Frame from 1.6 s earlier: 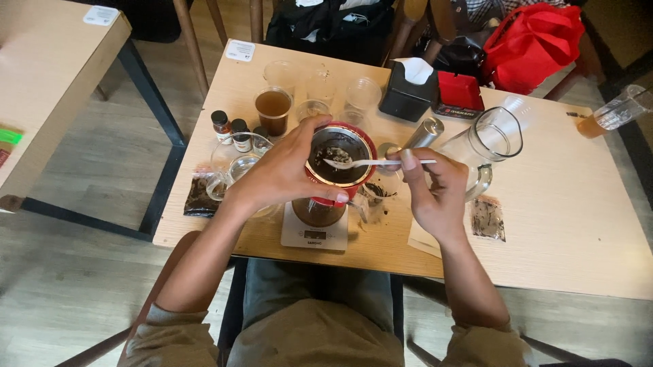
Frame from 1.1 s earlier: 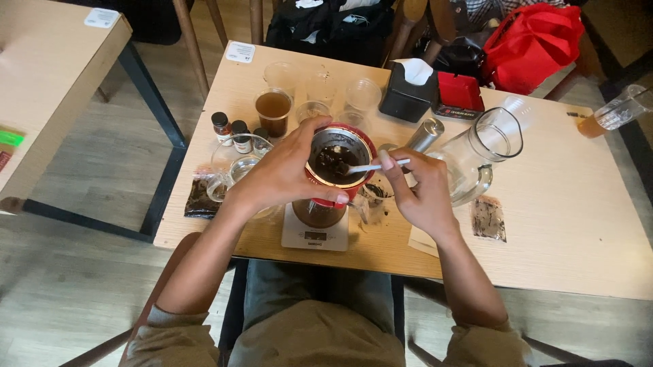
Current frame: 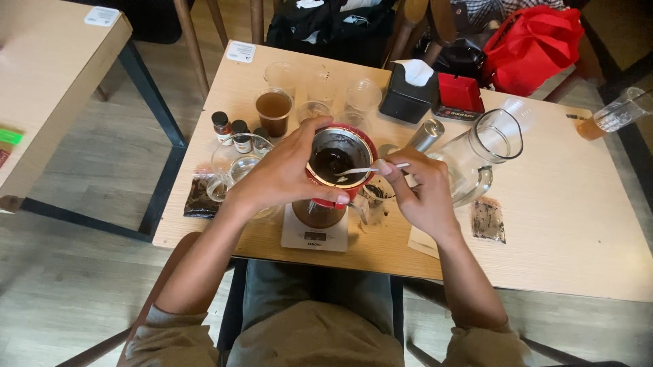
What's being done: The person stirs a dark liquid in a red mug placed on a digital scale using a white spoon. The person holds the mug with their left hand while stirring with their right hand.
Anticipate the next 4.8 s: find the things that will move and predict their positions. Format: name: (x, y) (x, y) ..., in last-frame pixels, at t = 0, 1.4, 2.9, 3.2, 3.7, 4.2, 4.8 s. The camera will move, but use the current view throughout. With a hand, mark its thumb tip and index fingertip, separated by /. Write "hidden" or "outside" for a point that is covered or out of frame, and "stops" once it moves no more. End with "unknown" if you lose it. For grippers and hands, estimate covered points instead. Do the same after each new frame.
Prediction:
white plastic spoon: (369, 169) (364, 173) (369, 162) (372, 154) (376, 152) (375, 159) (372, 163)
right hand: (382, 161)/(374, 171) (380, 163)/(371, 171) (393, 158)/(381, 163) (395, 156)/(382, 156) (398, 155)/(386, 154) (396, 158)/(385, 161) (392, 162)/(384, 164)

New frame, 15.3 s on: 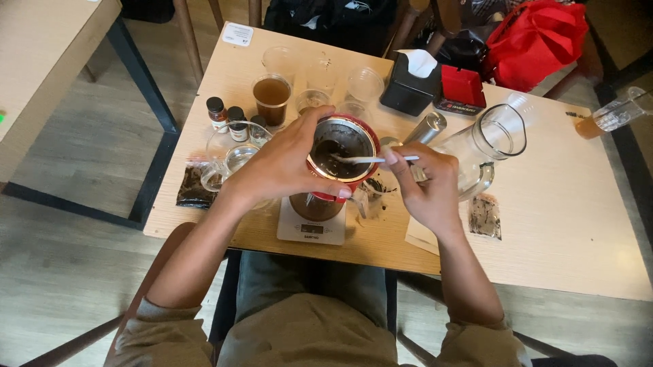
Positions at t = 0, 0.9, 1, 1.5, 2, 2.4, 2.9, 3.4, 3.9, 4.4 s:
white plastic spoon: (372, 160) (379, 152) (383, 148) (370, 165) (373, 158) (381, 153) (370, 166) (372, 160) (374, 156) (370, 174)
right hand: (389, 150)/(377, 157) (401, 144)/(392, 151) (407, 142)/(395, 151) (384, 153)/(374, 163) (389, 147)/(381, 158) (400, 143)/(391, 153) (386, 157)/(376, 167) (388, 150)/(380, 158) (394, 152)/(382, 159) (383, 169)/(374, 174)

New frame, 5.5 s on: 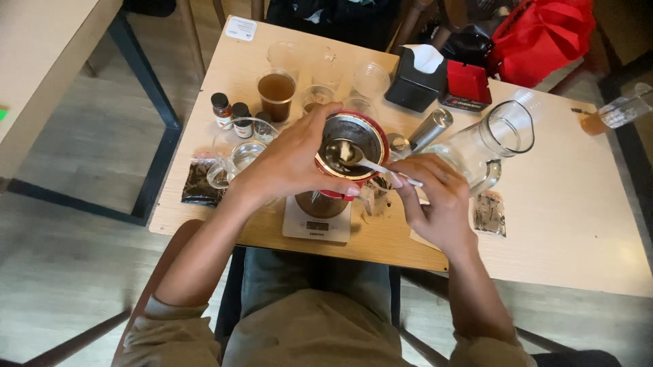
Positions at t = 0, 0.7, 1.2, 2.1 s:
white plastic spoon: (380, 168) (386, 163) (390, 154) (393, 155)
right hand: (397, 171)/(386, 170) (410, 162)/(394, 164) (426, 155)/(408, 153) (423, 159)/(406, 156)

